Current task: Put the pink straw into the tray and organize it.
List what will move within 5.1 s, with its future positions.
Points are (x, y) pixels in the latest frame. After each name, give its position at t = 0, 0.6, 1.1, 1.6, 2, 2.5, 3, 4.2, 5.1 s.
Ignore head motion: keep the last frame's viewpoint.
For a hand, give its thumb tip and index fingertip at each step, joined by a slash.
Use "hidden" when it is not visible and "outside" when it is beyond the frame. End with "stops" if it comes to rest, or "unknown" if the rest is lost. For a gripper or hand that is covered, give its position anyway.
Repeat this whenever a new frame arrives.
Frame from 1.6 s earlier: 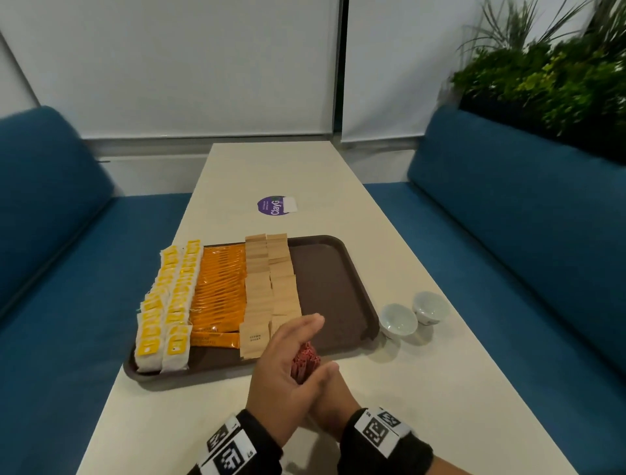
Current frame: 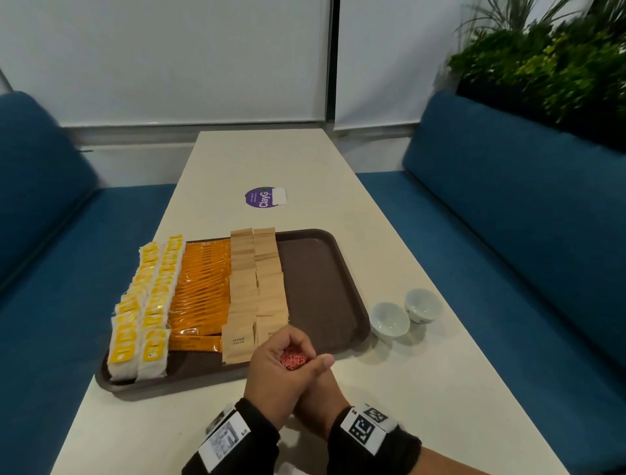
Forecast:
bunch of pink straws: (293, 360) (290, 349) (308, 265) (300, 273) (303, 277) (310, 274) (307, 267) (306, 265) (309, 274)
left hand: (329, 361)/(315, 359) (305, 316)/(302, 309) (234, 351)/(232, 338) (232, 352)/(240, 344) (230, 367)/(238, 359) (295, 278)/(298, 262) (312, 287)/(305, 285) (307, 288)/(306, 285) (199, 354)/(206, 342)
right hand: (280, 362)/(271, 360) (268, 388)/(273, 379) (299, 276)/(313, 270) (285, 287)/(306, 280) (283, 284)/(314, 273) (322, 266)/(335, 265) (325, 285)/(315, 265) (319, 280)/(320, 275) (313, 323)/(310, 316)

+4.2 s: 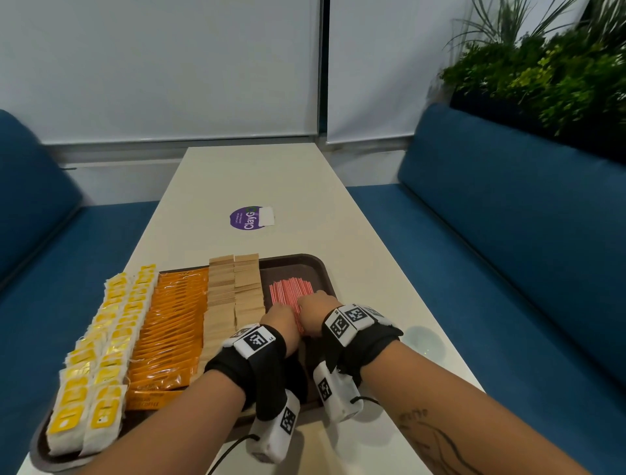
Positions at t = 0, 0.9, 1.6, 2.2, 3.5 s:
bunch of pink straws: (291, 297) (289, 317) stops
brown tray with packets: (199, 350) (199, 350) (216, 342) (250, 305) (247, 309)
small white cup: (387, 369) (387, 369) (387, 369) (387, 369) (413, 346)
small white cup: (424, 345) (424, 345) (424, 345) (424, 345) (414, 303)
left hand: (292, 325)/(292, 319) (154, 423)/(162, 408) (128, 433)/(154, 409) (179, 375)/(193, 355) (415, 366)/(404, 324)
right hand: (306, 315)/(307, 308) (292, 380)/(290, 369) (294, 386)/(288, 382) (312, 338)/(309, 341) (428, 322)/(399, 289)

